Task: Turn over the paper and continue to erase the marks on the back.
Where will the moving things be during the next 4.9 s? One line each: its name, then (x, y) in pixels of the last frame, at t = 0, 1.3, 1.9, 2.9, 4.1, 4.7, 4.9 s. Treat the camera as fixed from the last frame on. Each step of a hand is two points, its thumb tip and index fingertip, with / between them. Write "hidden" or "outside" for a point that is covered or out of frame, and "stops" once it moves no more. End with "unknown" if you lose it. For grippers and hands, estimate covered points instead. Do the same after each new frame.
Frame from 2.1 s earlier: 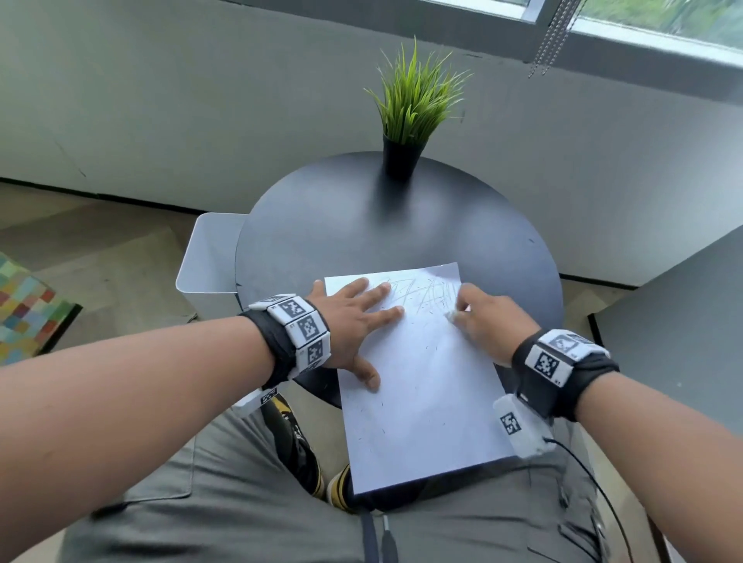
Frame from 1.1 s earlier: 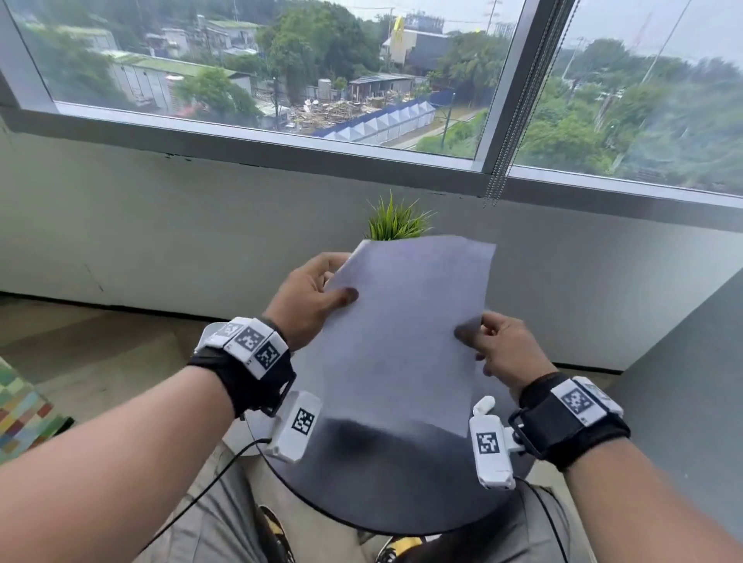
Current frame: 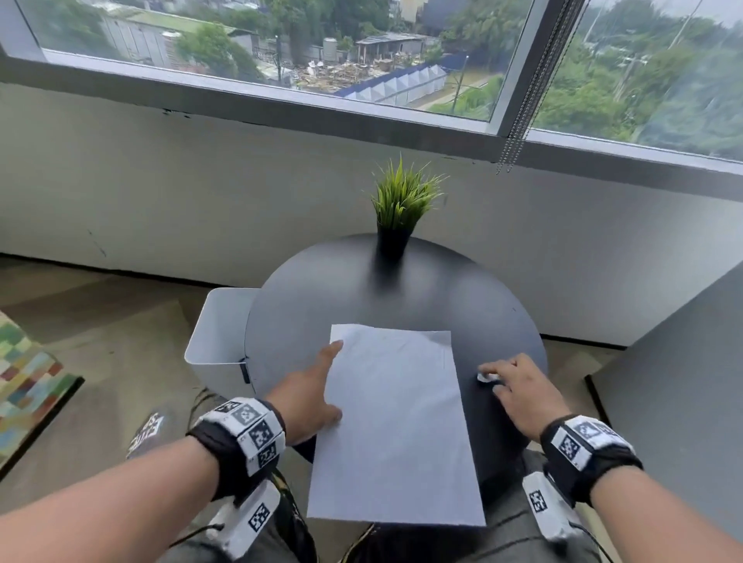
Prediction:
white sheet of paper: (396, 416) (379, 422) stops
small white eraser: (488, 377) (348, 375) (353, 367) (356, 351) (350, 348) (356, 354) (342, 395)
left hand: (338, 411)/(340, 341) (351, 448)/(344, 347) (352, 447)/(345, 347) (356, 423)/(343, 341) stops
right hand: (500, 388)/(480, 372) (364, 387)/(362, 383) (373, 378)/(372, 374) (363, 352)/(370, 351) (353, 350)/(364, 348) (364, 358)/(374, 355) (351, 403)/(355, 393)

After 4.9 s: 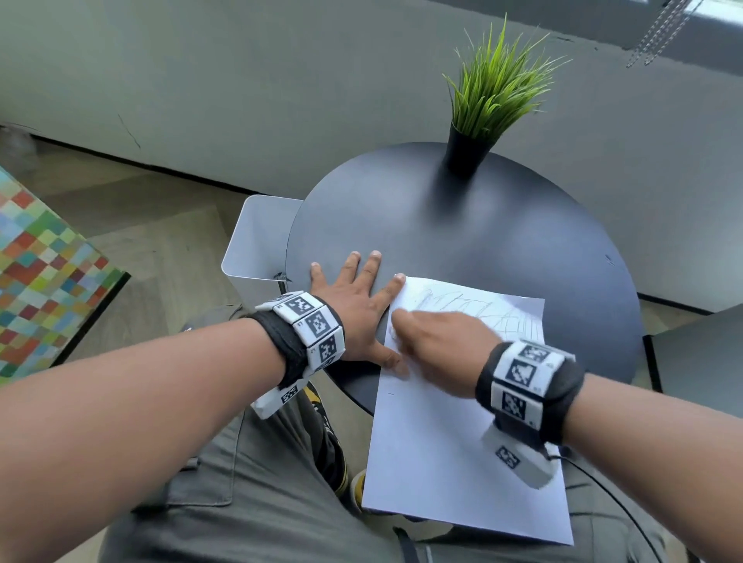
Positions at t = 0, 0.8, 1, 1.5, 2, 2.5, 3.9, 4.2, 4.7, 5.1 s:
small white eraser: (398, 339) (419, 294) (401, 335) (420, 303) (418, 304) (407, 316) (412, 329) (417, 330) (436, 312) (446, 305)
left hand: (411, 367)/(399, 271) (412, 367)/(398, 270) (414, 369)/(398, 271) (413, 369)/(398, 271) (413, 368)/(400, 271) (413, 368)/(400, 271) (410, 377)/(410, 287) (408, 382)/(411, 287) (411, 380)/(417, 288) (410, 381)/(425, 294)
right hand: (405, 347)/(411, 336) (424, 296)/(438, 295) (413, 345)/(420, 335) (426, 302)/(438, 299) (420, 306)/(436, 303) (414, 320)/(419, 311) (429, 335)/(423, 321) (434, 334)/(428, 325) (437, 321)/(452, 319) (451, 310)/(463, 308)

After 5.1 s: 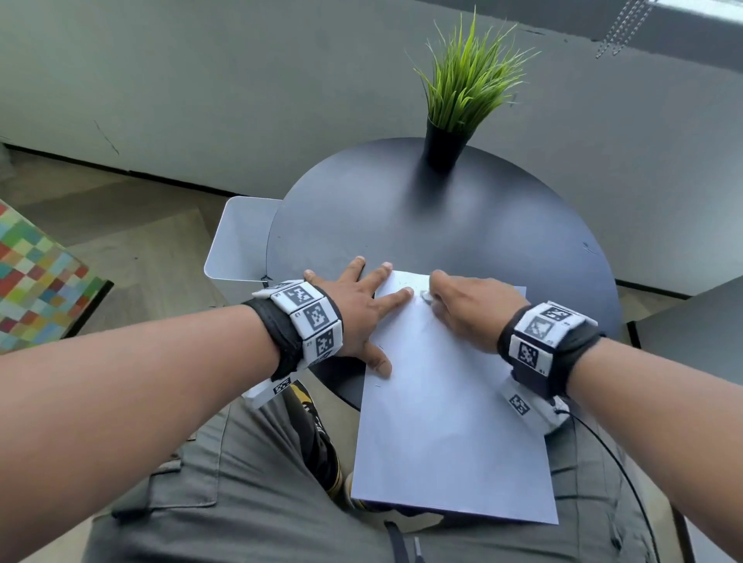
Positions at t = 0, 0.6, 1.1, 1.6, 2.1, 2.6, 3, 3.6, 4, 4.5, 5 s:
small white eraser: (427, 297) (429, 314) (409, 350) (443, 311) (442, 305) (413, 336) (420, 314) (409, 320) (435, 296) (420, 325) (449, 295)
left hand: (394, 374)/(407, 288) (395, 374)/(410, 288) (394, 377)/(410, 287) (397, 375)/(410, 287) (411, 383)/(409, 286) stops
right hand: (432, 302)/(444, 300) (434, 321)/(447, 320) (432, 356)/(426, 352) (443, 316)/(458, 318) (441, 303)/(459, 306) (421, 336)/(425, 324) (428, 318)/(427, 304) (420, 321)/(418, 308) (442, 301)/(448, 297) (432, 321)/(430, 312) (454, 299)/(464, 297)

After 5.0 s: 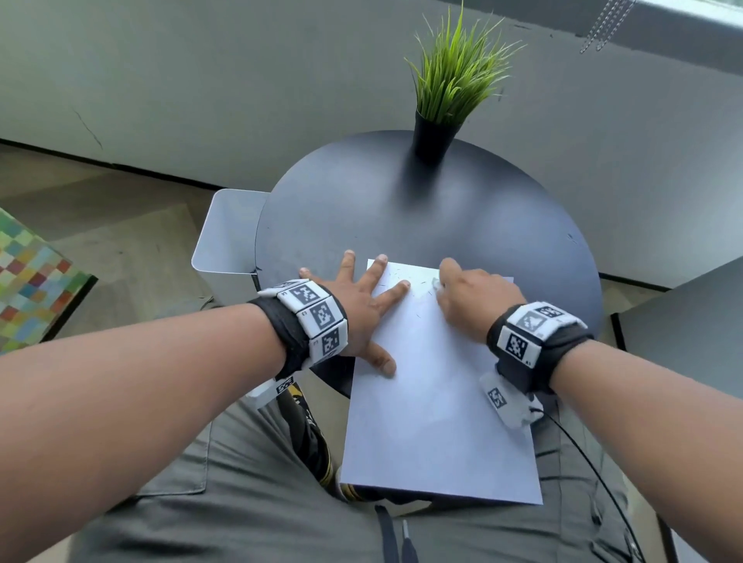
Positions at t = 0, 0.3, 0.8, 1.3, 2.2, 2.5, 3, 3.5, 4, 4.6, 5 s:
small white eraser: (437, 284) (433, 277) (400, 336) (462, 287) (408, 340) (405, 343) (451, 287) (425, 321) (462, 289) (473, 286) (449, 300)
left hand: (400, 374)/(403, 279) (400, 373)/(403, 279) (400, 374)/(403, 279) (399, 375)/(408, 287) (405, 380)/(406, 287) (403, 382)/(406, 289) (404, 383)/(407, 289) (403, 383)/(412, 289) (403, 382)/(411, 286) (402, 383)/(422, 285) (403, 381)/(421, 283)
right hand: (442, 288)/(451, 286) (435, 280)/(448, 277) (409, 332)/(408, 309) (465, 290)/(472, 286) (419, 346)/(411, 324) (423, 345)/(411, 322) (456, 288)/(464, 288) (433, 324)/(430, 310) (473, 293)/(474, 288) (481, 289)/(485, 288) (461, 303)/(459, 298)

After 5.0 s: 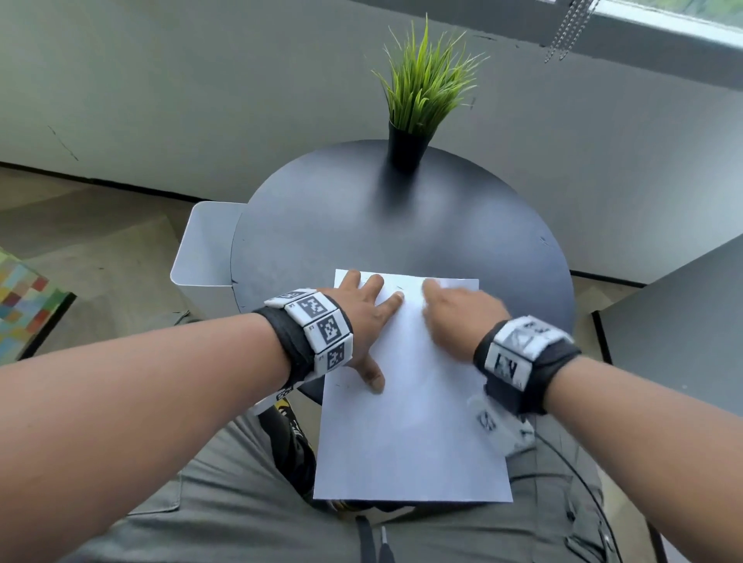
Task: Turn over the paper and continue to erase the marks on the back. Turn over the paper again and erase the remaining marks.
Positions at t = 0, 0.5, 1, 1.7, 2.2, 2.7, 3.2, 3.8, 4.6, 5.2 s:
white sheet of paper: (410, 380) (397, 388) (400, 384) (400, 384) (400, 384) (400, 384) (395, 389) (422, 196) (386, 261) (344, 324)
small white eraser: (424, 305) (457, 300) (424, 321) (417, 337) (417, 348) (449, 315) (514, 296) (519, 300) (519, 300) (507, 297)
left hand: (381, 387)/(397, 289) (388, 385)/(399, 312) (417, 381)/(419, 294) (417, 381)/(422, 291) (416, 381)/(421, 287) (417, 382)/(419, 288) (364, 315)/(344, 282) (371, 133)/(355, 96) (336, 207)/(335, 180) (397, 341)/(405, 297)
right hand: (436, 307)/(434, 302) (470, 288)/(461, 293) (426, 320)/(438, 320) (416, 335)/(421, 331) (419, 349)/(430, 348) (446, 314)/(458, 317) (493, 323)/(495, 316) (513, 201)/(537, 202) (514, 256)/(519, 256) (505, 296)/(514, 293)

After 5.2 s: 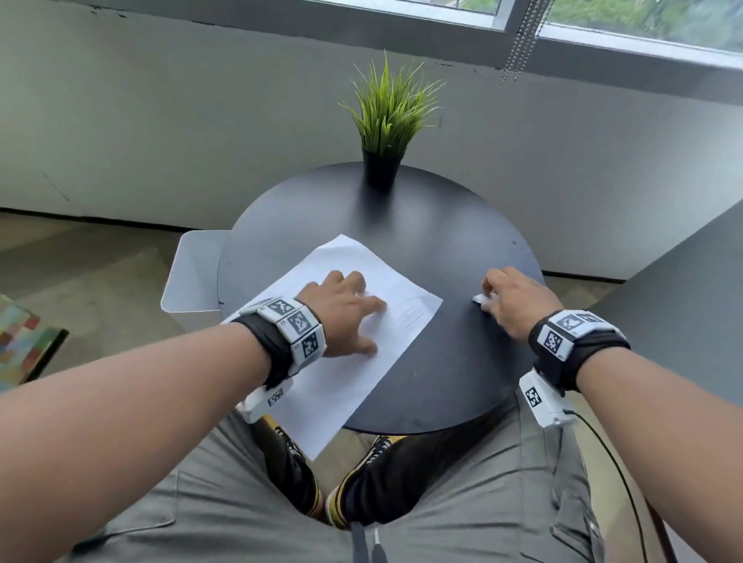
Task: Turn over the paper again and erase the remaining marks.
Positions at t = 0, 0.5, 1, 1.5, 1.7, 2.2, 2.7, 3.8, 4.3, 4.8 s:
white sheet of paper: (327, 337) (329, 314) (325, 317) (325, 317) (325, 317) (325, 317) (325, 317) (325, 317) (324, 329) (323, 346)
small white eraser: (481, 300) (393, 307) (372, 349) (398, 311) (375, 341) (379, 348) (405, 324) (401, 345) (418, 330) (402, 364)
left hand: (378, 349)/(385, 306) (363, 356)/(392, 302) (363, 372)/(391, 293) (362, 371)/(400, 296) (362, 371)/(400, 296) (365, 372)/(408, 301) (364, 371)/(411, 303) (385, 372)/(421, 306) (399, 376)/(420, 298) (408, 378)/(406, 289)
right hand: (481, 299)/(489, 296) (395, 308)/(396, 302) (381, 349)/(388, 347) (402, 309)/(411, 307) (400, 354)/(396, 343) (403, 358)/(402, 354) (413, 324)/(416, 324) (416, 349)/(418, 347) (427, 330)/(436, 332) (413, 356)/(421, 360)

